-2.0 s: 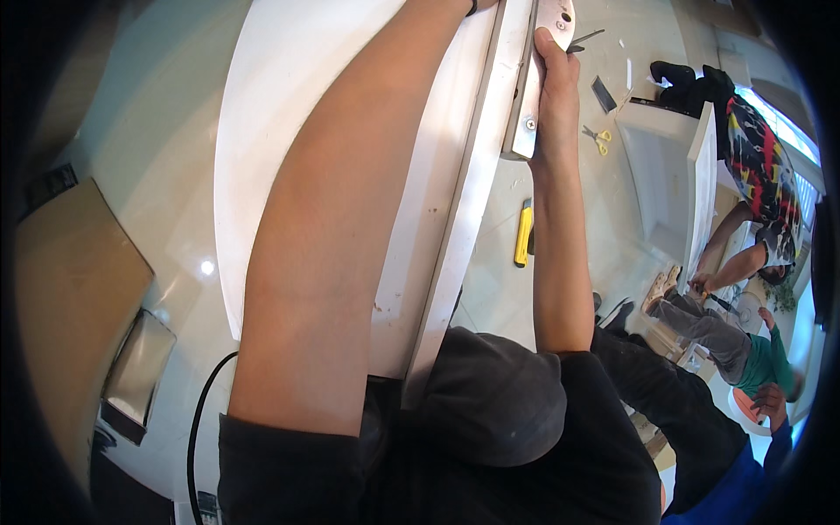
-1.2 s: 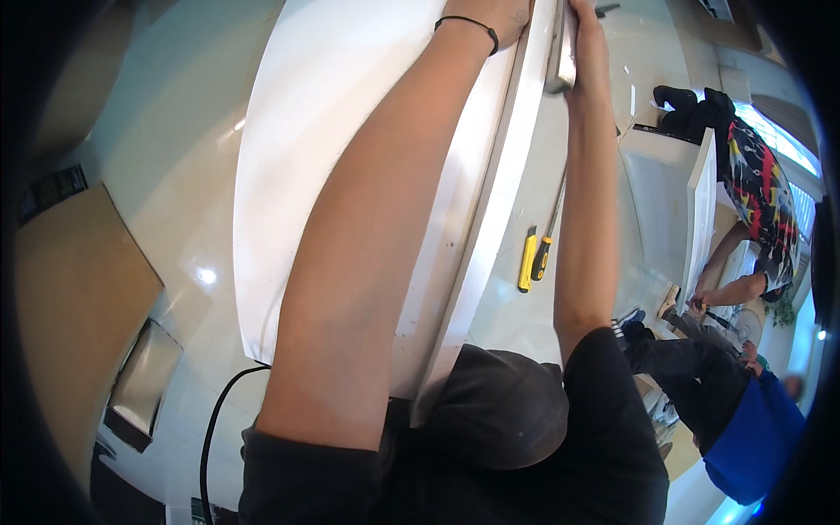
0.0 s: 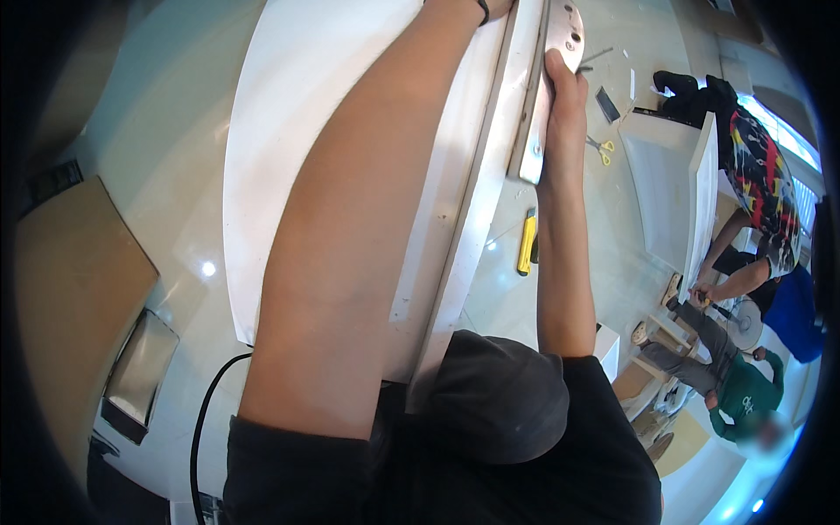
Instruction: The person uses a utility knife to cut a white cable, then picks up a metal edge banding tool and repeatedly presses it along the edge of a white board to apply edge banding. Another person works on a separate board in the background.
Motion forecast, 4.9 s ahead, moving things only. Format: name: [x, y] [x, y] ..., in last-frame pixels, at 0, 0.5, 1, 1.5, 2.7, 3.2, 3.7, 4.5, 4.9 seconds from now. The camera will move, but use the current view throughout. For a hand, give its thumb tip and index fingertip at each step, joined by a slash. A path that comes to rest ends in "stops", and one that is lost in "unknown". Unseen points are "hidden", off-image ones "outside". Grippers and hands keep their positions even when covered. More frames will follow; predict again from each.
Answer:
metal edge banding tool with black handle: [547, 81] [551, 42] [560, 17] [555, 33] [498, 180] [484, 185] [514, 45] [537, 112] [541, 101]
white drawer with wood-framed front board: [437, 184] [442, 186] [448, 185] [441, 186] [376, 172] [367, 178] [371, 199] [382, 216] [383, 218]
left hand: outside outside outside outside [519, 38]/[467, 5] [502, 19]/outside [447, 71]/[486, 28] [480, 80]/[492, 34] [485, 86]/[502, 40]
right hand: [554, 51]/[547, 59] [560, 3]/[530, 9] outside outside [503, 176]/[501, 170] [488, 184]/[491, 167] [529, 10]/[534, 20] [540, 93]/[537, 92] [542, 84]/[541, 90]

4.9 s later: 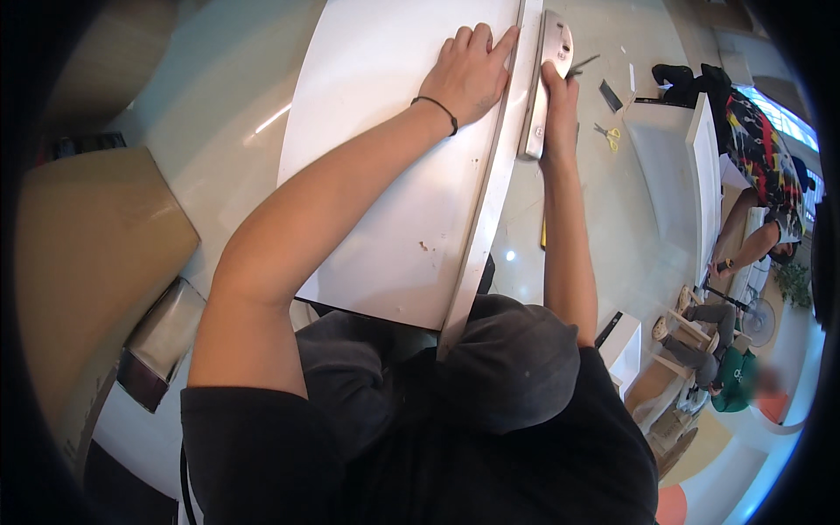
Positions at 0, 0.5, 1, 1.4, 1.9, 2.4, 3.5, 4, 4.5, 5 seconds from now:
metal edge banding tool with black handle: [547, 79] [537, 127] [533, 148] [543, 80] [543, 94] [547, 111] [540, 118] [535, 113] [513, 196] [514, 192]
white drawer with wood-framed front board: [423, 181] [425, 178] [426, 182] [427, 184] [428, 182] [436, 187] [430, 187] [428, 183] [428, 181] [416, 155]
left hand: [503, 70]/[513, 34] [498, 64]/[505, 28] [501, 64]/[506, 27] [499, 64]/[506, 27] [500, 65]/[506, 29] [503, 65]/[508, 28] [502, 63]/[510, 25] [500, 64]/[510, 28] [491, 65]/[502, 31] [509, 91]/[480, 43]
right hand: [546, 63]/[548, 73] [537, 114]/[542, 110] [533, 131]/[536, 129] [551, 54]/[546, 59] [547, 70]/[552, 75] [545, 95]/[547, 93] [541, 104]/[544, 104] [544, 95]/[544, 96] [511, 192]/[528, 175] [503, 194]/[536, 184]

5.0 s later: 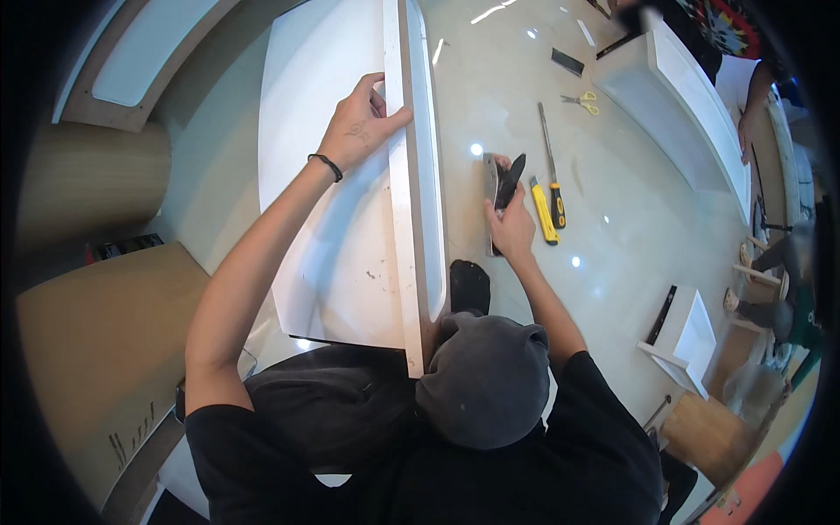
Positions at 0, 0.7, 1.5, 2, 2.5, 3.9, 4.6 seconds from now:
metal edge banding tool with black handle: [497, 197] [485, 198] [488, 206] [446, 69] [416, 10] [442, 180] [450, 188]
white drawer with wood-framed front board: [361, 197] [350, 161] [339, 172] [356, 161] [351, 163] [390, 200] [404, 219]
left hand: [412, 109]/[381, 79] outside/[367, 11] outside [373, 33]/[373, 21] [385, 57]/[389, 38] [390, 52]/[390, 37] [392, 47]/[394, 32]
right hand: [486, 202]/[518, 181] [477, 222]/[502, 198] [481, 229]/[504, 208] [440, 63]/[445, 68] outside/[413, 9] [421, 179]/[435, 166] [430, 187]/[439, 173]

